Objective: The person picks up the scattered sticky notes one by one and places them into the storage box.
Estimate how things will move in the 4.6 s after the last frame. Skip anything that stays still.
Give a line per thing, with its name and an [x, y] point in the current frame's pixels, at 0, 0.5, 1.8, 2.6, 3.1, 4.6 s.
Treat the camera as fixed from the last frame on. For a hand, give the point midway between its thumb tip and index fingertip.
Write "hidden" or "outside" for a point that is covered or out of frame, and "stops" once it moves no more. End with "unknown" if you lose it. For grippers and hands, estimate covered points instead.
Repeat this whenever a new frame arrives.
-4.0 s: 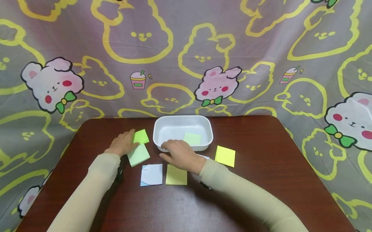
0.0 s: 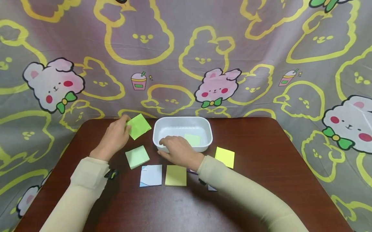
bright lime-green sticky note pad: [138, 126] [142, 127] [152, 126] [159, 127] [160, 126] [167, 132]
left hand: [129, 123] [133, 123] [144, 123] [150, 123] [153, 122] [161, 128]
right hand: [159, 148] [161, 147] [170, 145] [174, 144] [177, 144] [182, 142]

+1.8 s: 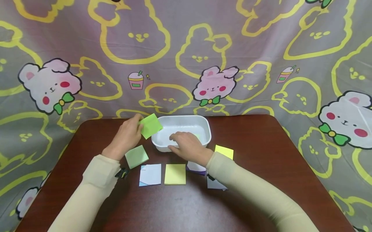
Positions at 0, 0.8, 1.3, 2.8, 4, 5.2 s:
bright lime-green sticky note pad: [150, 126] [157, 126] [158, 125] [165, 131] [169, 135] [172, 137]
left hand: [142, 123] [148, 123] [151, 122] [159, 127] [164, 132] [166, 135]
right hand: [169, 144] [173, 143] [175, 143] [181, 141] stops

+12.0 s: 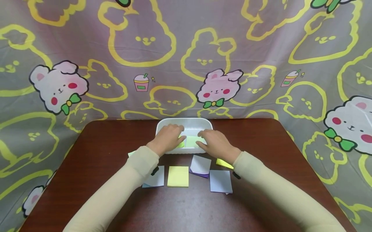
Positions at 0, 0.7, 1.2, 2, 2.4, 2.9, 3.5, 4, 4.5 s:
left hand: [183, 136] [189, 138] [192, 141] [203, 146] [205, 150] [209, 154] [211, 158] [212, 163] [212, 165]
right hand: [197, 140] [201, 140] [207, 141] [215, 142] [220, 143] [224, 148] [226, 152] [226, 155] [226, 156]

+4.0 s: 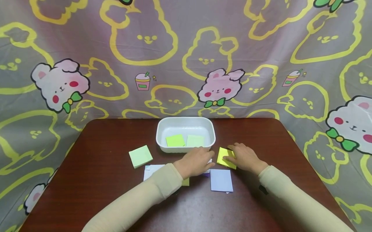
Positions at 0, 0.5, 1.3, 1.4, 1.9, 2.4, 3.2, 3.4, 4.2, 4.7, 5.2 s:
bright yellow sticky note pad: [227, 158] [227, 159] [227, 157] [227, 157] [227, 156] [228, 154] [226, 152] [226, 152] [224, 152] [221, 150] [216, 149]
left hand: [213, 162] [213, 165] [210, 165] [210, 165] [211, 163] [210, 162] [211, 158] [211, 157] [206, 153] [202, 148] [198, 145]
right hand: [227, 154] [227, 156] [227, 153] [227, 152] [226, 151] [226, 149] [225, 148] [225, 148] [222, 146] [219, 145] [214, 144]

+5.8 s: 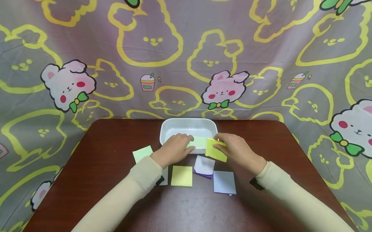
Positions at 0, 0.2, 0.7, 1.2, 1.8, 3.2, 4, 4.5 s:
bright yellow sticky note pad: [216, 150] [215, 148] [211, 145] [204, 139] [200, 137] [188, 134] [182, 135] [179, 137]
left hand: [193, 144] [191, 143] [186, 141] [182, 139] [178, 137] [171, 133] [168, 133] [166, 132]
right hand: [214, 145] [212, 144] [209, 139] [203, 134] [197, 131] [186, 129] [180, 131] [176, 134]

